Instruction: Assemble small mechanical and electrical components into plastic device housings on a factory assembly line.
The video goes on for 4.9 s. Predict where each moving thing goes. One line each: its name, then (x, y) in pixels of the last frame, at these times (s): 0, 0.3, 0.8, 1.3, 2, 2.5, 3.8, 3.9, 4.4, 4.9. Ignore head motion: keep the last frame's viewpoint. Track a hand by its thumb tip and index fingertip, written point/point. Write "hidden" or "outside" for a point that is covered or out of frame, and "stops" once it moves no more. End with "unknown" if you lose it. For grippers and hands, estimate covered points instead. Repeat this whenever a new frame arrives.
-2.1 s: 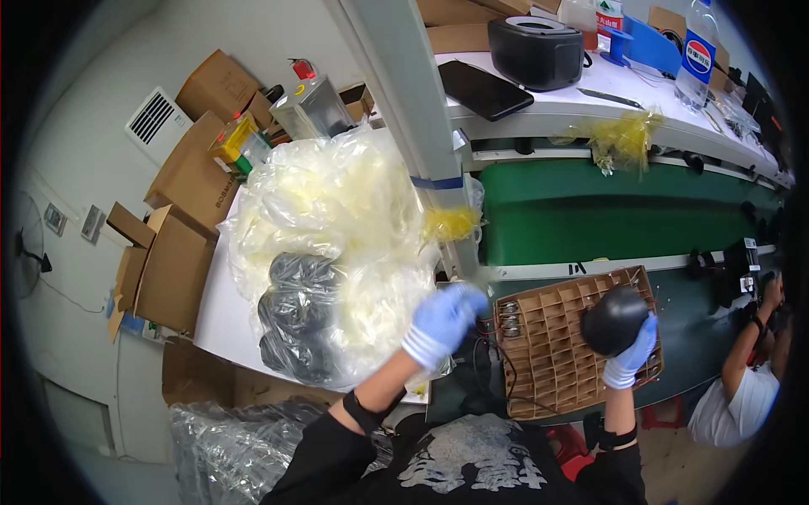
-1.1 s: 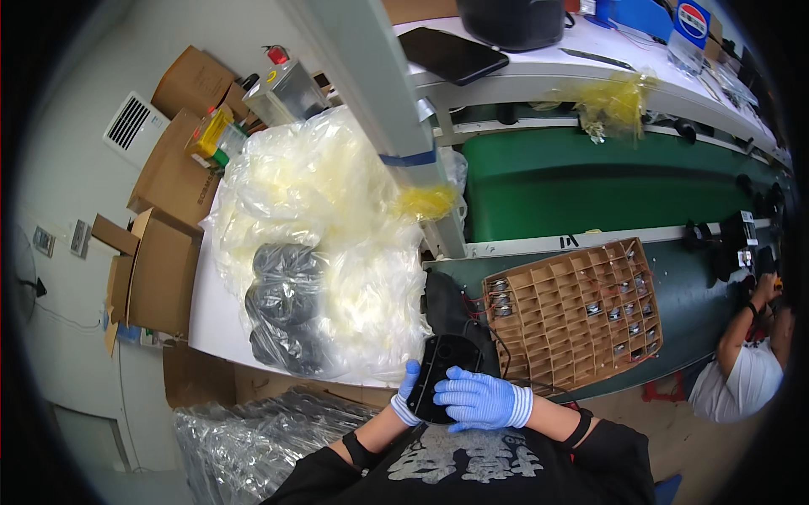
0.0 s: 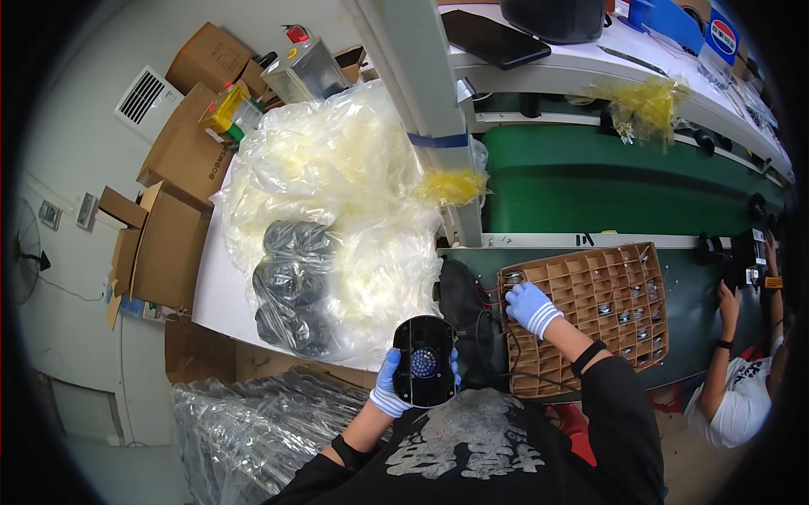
black plastic housing: (423, 361) (428, 360) (435, 358) (429, 361) (429, 359) (443, 370) (465, 385) stops
small wired speaker driver: (513, 303) (517, 302) (582, 324) (567, 310) (563, 332) (493, 451) (465, 388) stops
right hand: (514, 311)/(515, 310) (531, 306)/(526, 300) (586, 297)/(583, 297) (582, 299)/(594, 279) (559, 338)/(549, 319) (488, 466)/(478, 432) (470, 407)/(474, 390) stops

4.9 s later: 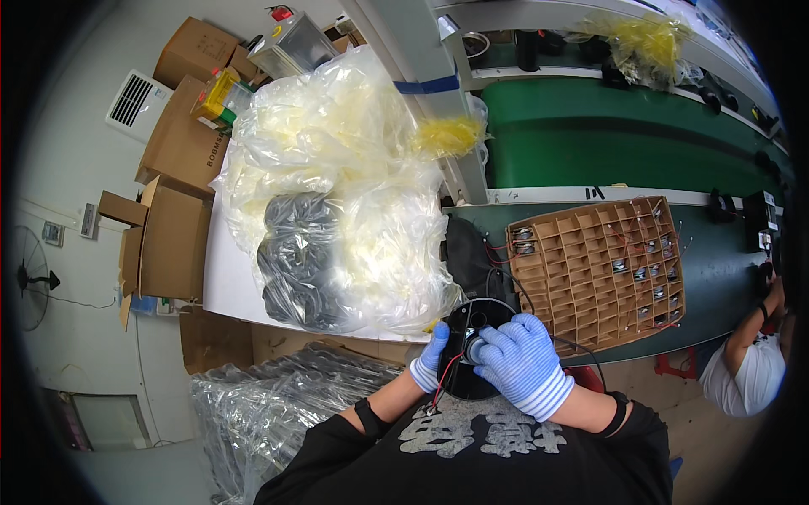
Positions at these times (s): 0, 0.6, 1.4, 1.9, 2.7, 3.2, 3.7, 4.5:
black plastic housing: (478, 348) (472, 348) (609, 202) (648, 210) (700, 225) (700, 225) (700, 225) hidden
black plastic housing: hidden hidden hidden hidden (301, 215) (336, 226) (435, 324) (453, 369)
black plastic housing: hidden hidden hidden hidden hidden hidden (449, 314) (466, 366)
small wired speaker driver: (477, 348) (474, 346) (603, 209) (646, 214) (703, 223) (703, 223) (703, 223) hidden
left hand: (436, 322)/(485, 319) (436, 319)/(483, 318) (419, 292)/(470, 302) (392, 294)/(397, 292) (326, 235)/(308, 234) (352, 230)/(337, 221) (409, 294)/(421, 297) (450, 333)/(465, 309)
right hand: (482, 375)/(485, 353) (487, 371)/(489, 351) (638, 210)/(634, 201) (667, 189)/(666, 192) (676, 217)/(681, 211) (613, 245)/(610, 238) (474, 348)/(467, 309) (473, 352)/(457, 326)

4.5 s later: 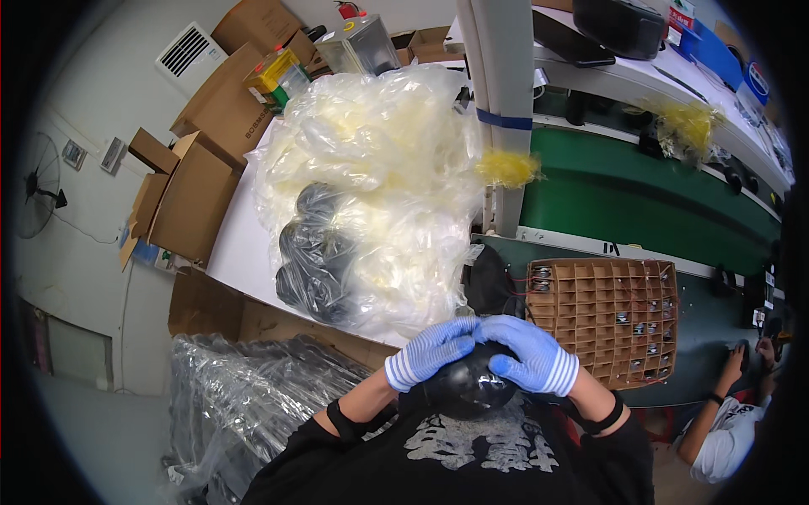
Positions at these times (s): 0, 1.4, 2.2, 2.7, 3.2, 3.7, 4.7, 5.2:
black plastic housing: (468, 377) (472, 286) (499, 337) (508, 317) (461, 212) (555, 283) (510, 349) (448, 339)
black plastic housing: (480, 376) (588, 375) (568, 330) (631, 290) (610, 312) (592, 359) (727, 191) (727, 191)
left hand: (473, 343)/(487, 326) (516, 357)/(533, 316) (522, 364)/(497, 322) (542, 319)/(527, 316) (481, 182)/(458, 202) (594, 263)/(579, 262) (485, 314)/(529, 333) (429, 342)/(450, 320)
right hand: (489, 364)/(481, 338) (648, 299)/(631, 342) (572, 345)/(599, 338) (627, 253)/(643, 279) (643, 290)/(652, 310) (628, 327)/(631, 342) (505, 409)/(541, 395) (550, 314)/(549, 314)

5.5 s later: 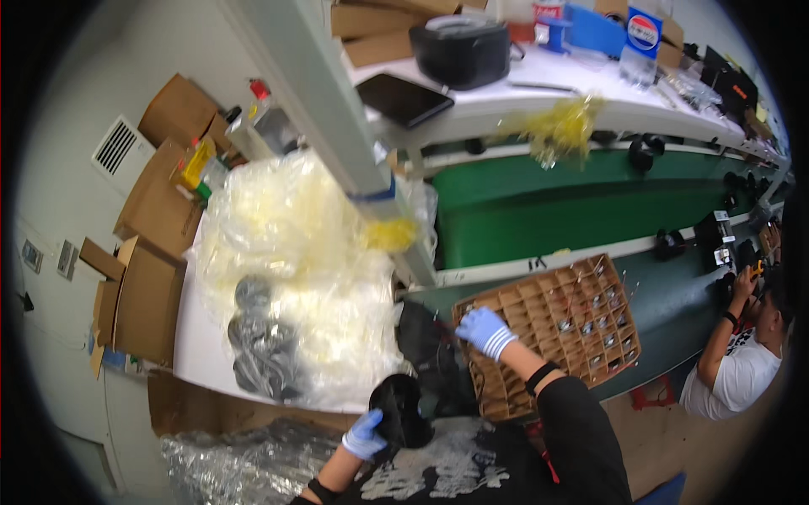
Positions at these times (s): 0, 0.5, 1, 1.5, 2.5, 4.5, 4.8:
small wired speaker driver: (470, 321) (465, 320) (501, 349) (548, 345) (544, 345) (567, 328) (567, 326)
left hand: (379, 412)/(397, 393) (367, 399)/(399, 383) (373, 402)/(402, 389) (374, 403)/(401, 390) unknown
right hand: (467, 334)/(467, 333) (456, 325)/(461, 322) (508, 324)/(510, 319) (555, 289)/(557, 284) (544, 356)/(542, 333) (577, 339)/(584, 325) (573, 338)/(580, 324)

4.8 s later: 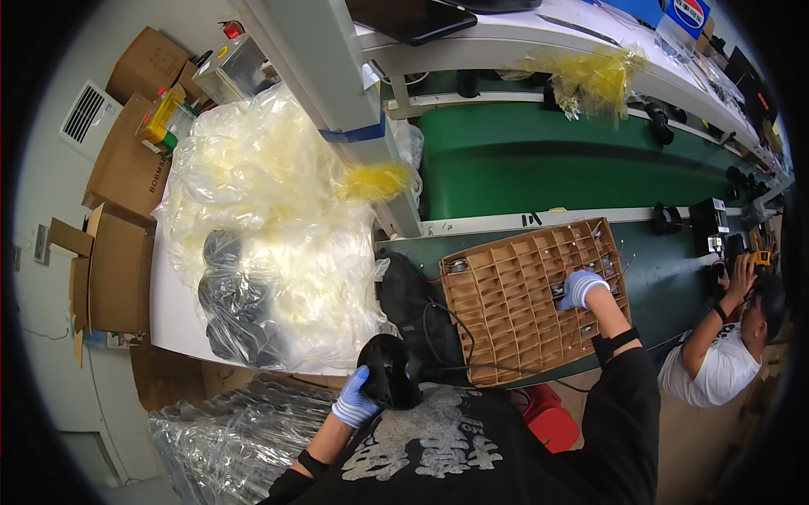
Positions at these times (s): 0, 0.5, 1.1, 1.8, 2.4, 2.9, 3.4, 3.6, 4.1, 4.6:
black plastic housing: (388, 372) (391, 373) (391, 374) (394, 373) (393, 373) (393, 372) (400, 379) (401, 389) (411, 397) (413, 400)
small wired speaker driver: (458, 266) (459, 268) (458, 265) (515, 312) (502, 305) (502, 304) (422, 403) (408, 409) (410, 406) (414, 404)
right hand: (565, 306)/(572, 292) (462, 281)/(460, 274) (463, 257)/(464, 253) (516, 277)/(516, 279) (545, 245)/(548, 244) (497, 310)/(516, 303) (443, 413)/(431, 380) (436, 418)/(419, 391) (425, 412)/(418, 389) (427, 412)/(422, 390)

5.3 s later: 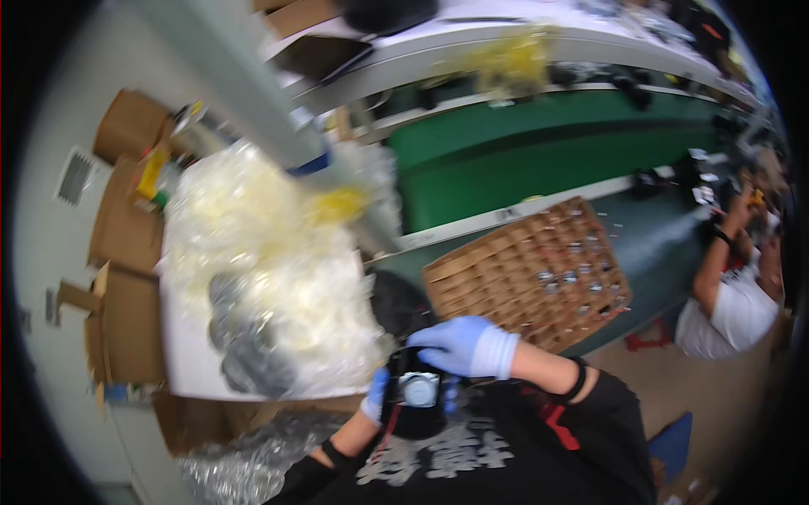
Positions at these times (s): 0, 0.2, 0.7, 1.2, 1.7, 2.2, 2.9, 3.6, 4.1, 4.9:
black plastic housing: (416, 391) (434, 363) (644, 239) (647, 245) stops
small wired speaker driver: (545, 278) (545, 278) (545, 278) (545, 278) (545, 278) (545, 278) (545, 301) (546, 310) (566, 316) (564, 432)
small wired speaker driver: (418, 390) (438, 362) (643, 238) (647, 245) stops
cardboard divider tray: (528, 280) (528, 280) (528, 280) (528, 280) (528, 280) (530, 290) (531, 304) (530, 314) (542, 308) (554, 411)
left hand: (374, 364)/(444, 365) (376, 353)/(440, 354) (380, 353)/(422, 350) (424, 370)/(432, 358) (429, 357)/(437, 352) (431, 281)/(431, 293) (427, 305)/(427, 304) (449, 307)/(449, 310) (469, 298)/(472, 301) (549, 364)/(544, 346)
right hand: (427, 358)/(417, 345) (460, 330)/(449, 316) (649, 258)/(649, 257) (636, 279)/(630, 284) (601, 261)/(599, 273) (599, 272)/(596, 273) (612, 318)/(608, 324) (604, 320)/(604, 316) (608, 343)/(618, 336) (560, 477)/(550, 477)

